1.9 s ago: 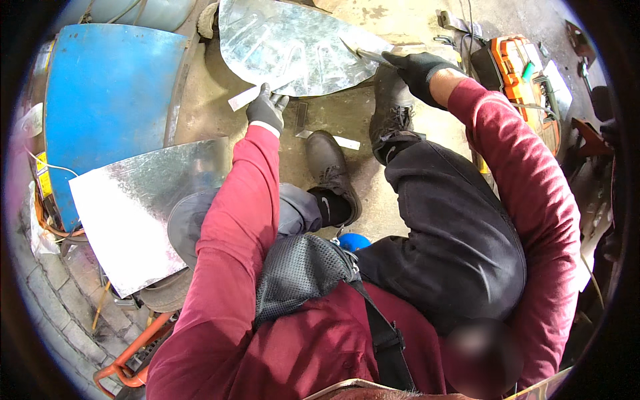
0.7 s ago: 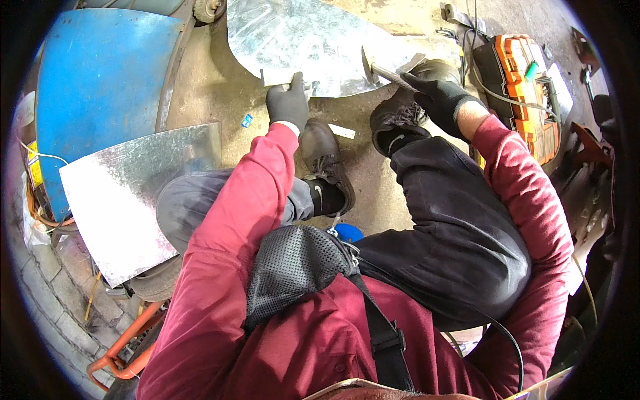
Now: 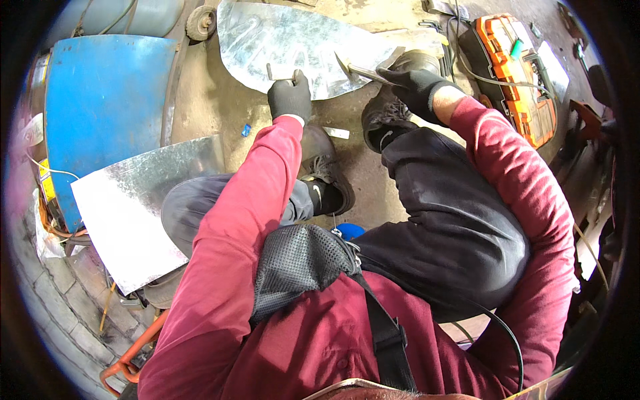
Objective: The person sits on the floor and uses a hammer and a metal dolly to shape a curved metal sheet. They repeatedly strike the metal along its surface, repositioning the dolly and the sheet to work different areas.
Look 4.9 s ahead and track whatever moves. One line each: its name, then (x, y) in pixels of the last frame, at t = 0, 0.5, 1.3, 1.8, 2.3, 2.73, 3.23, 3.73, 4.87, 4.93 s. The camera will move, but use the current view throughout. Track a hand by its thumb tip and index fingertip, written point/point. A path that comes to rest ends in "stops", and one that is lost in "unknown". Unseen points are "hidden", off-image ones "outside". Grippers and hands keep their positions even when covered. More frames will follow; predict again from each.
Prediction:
hammer with metal handle: (369, 74) (227, 3) (378, 40) (414, 67) (379, 71) (395, 11) hidden outside (433, 25) (425, 30)
flat metal bar dolly: (281, 75) (284, 68) (278, 80) (284, 86) (288, 91) (221, 54) (232, 31) (219, 70) (279, 96) (267, 92)
semicircular embossed metal sheet: (298, 50) (298, 50) (298, 50) (298, 50) (277, 50) (270, 49) (287, 47) (278, 41) (345, 54) (334, 57)
left hand: (299, 70)/(297, 82) (300, 69)/(295, 84) (291, 74)/(292, 78) (296, 78)/(292, 78) (304, 81)/(302, 85) (229, 44)/(232, 37) (231, 38)/(236, 18) (206, 63)/(226, 39) (276, 83)/(284, 79) (265, 79)/(274, 75)
right hand: (394, 90)/(375, 74) (334, 58)/(298, 23) (410, 65)/(397, 34) (387, 105)/(393, 97) (351, 77)/(354, 76) (363, 40)/(365, 35) unknown

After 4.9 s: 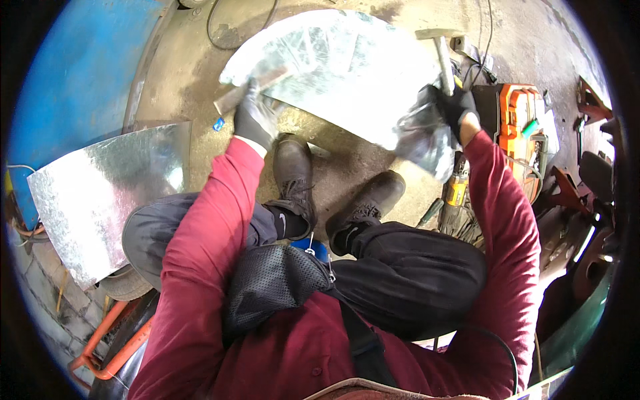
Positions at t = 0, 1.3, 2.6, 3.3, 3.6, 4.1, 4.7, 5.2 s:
hammer with metal handle: (445, 66) (456, 85) (402, 141) (375, 57) (297, 75) (320, 77) (309, 65) (325, 53)
flat metal bar dolly: (252, 89) (252, 60) (260, 65) (274, 59) (286, 60) (279, 60) (291, 55) (298, 55)
semicircular embossed metal sheet: (345, 78) (327, 119) stops
left hand: (254, 75)/(265, 69) (274, 57)/(271, 66) (281, 73)/(273, 69) (292, 68)/(282, 80) (302, 69)/(289, 82) (295, 67)/(285, 78) (307, 60)/(296, 70) (310, 61)/(294, 73)
right hand: (431, 89)/(437, 86) (435, 113)/(439, 104) (391, 164)/(394, 158) (393, 104)/(388, 47) (364, 114)/(329, 74) (380, 123)/(350, 89) (369, 107)/(333, 65) (375, 104)/(348, 62)

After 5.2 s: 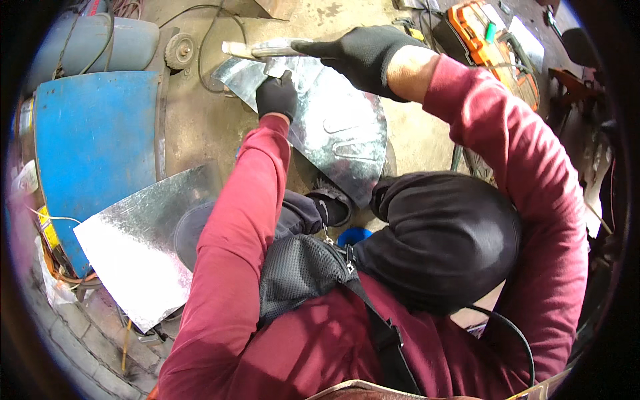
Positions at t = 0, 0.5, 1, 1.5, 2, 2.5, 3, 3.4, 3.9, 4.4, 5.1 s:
hammer with metal handle: (282, 48) (254, 36) (263, 13) (272, 16) (366, 52) (383, 98) (379, 114) (383, 112) (327, 51) (216, 29) (159, 8)
flat metal bar dolly: (278, 69) (271, 64) (267, 64) (262, 63) (261, 77) (248, 117) (247, 134) (267, 92) (275, 74) (270, 68) (273, 69)
semicircular embossed metal sheet: (328, 112) (328, 112) (328, 112) (328, 112) (328, 112) (312, 112) (311, 131) (315, 128) (320, 134) stops
left hand: (288, 69)/(282, 85) (285, 66)/(281, 78) (283, 66)/(278, 78) (279, 63)/(277, 79) (278, 76)/(275, 88) (254, 112)/(255, 110) (252, 131)/(251, 132) (281, 92)/(281, 93) (288, 75)/(283, 83) stops
right hand: (334, 65)/(302, 47) (328, 58)/(289, 38) (327, 33)/(290, 5) (315, 36)/(284, 11) (389, 81)/(393, 75) (378, 125)/(383, 123) (377, 144)/(377, 139) (381, 142)/(383, 138) (366, 82)/(354, 51) (300, 61)/(260, 30) (320, 38)/outside

